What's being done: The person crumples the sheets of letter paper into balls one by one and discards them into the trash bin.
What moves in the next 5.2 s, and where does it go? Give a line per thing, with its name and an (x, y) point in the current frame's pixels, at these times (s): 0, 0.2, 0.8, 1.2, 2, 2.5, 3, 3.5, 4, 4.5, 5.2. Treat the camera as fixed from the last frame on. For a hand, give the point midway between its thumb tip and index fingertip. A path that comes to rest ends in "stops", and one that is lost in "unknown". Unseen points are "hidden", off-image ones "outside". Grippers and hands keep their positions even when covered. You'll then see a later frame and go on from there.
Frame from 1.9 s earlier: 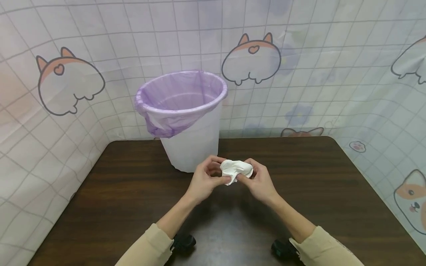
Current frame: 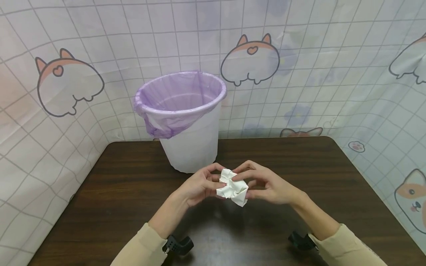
crumpled white paper: (232, 188) (232, 188) (233, 177) (232, 167) (230, 165) (231, 169) (234, 168) (233, 174) (233, 174) (235, 175) (230, 173)
left hand: (226, 178) (227, 179) (228, 169) (231, 169) (227, 163) (229, 166) (229, 164) (224, 166) (225, 169) (229, 174) (231, 167)
right hand: (237, 187) (237, 189) (234, 170) (234, 166) (234, 165) (233, 170) (237, 170) (237, 173) (236, 173) (235, 173) (233, 169)

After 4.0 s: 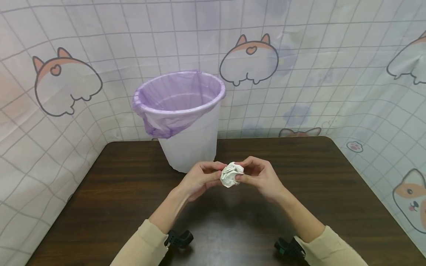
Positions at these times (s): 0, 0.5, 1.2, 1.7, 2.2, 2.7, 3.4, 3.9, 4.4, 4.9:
crumpled white paper: (232, 174) (234, 175) (229, 173) (228, 170) (232, 173) (231, 170) (229, 171) (226, 163) stops
right hand: (235, 173) (234, 173) (232, 169) (226, 171) (228, 170) (230, 166) (228, 167) (229, 162) (228, 165) (228, 166)

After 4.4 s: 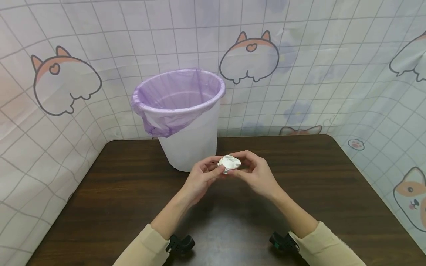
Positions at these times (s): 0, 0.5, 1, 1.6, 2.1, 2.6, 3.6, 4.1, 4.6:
crumpled white paper: (229, 163) (228, 163) (229, 163) (231, 157) (240, 145) (245, 129) (234, 86) (207, 79) hidden
left hand: (225, 162) (226, 163) (225, 162) (218, 156) (164, 121) (130, 95) (141, 99) (142, 100) unknown
right hand: (227, 164) (228, 165) (227, 161) (230, 157) (240, 146) (243, 130) (230, 89) (208, 80) unknown

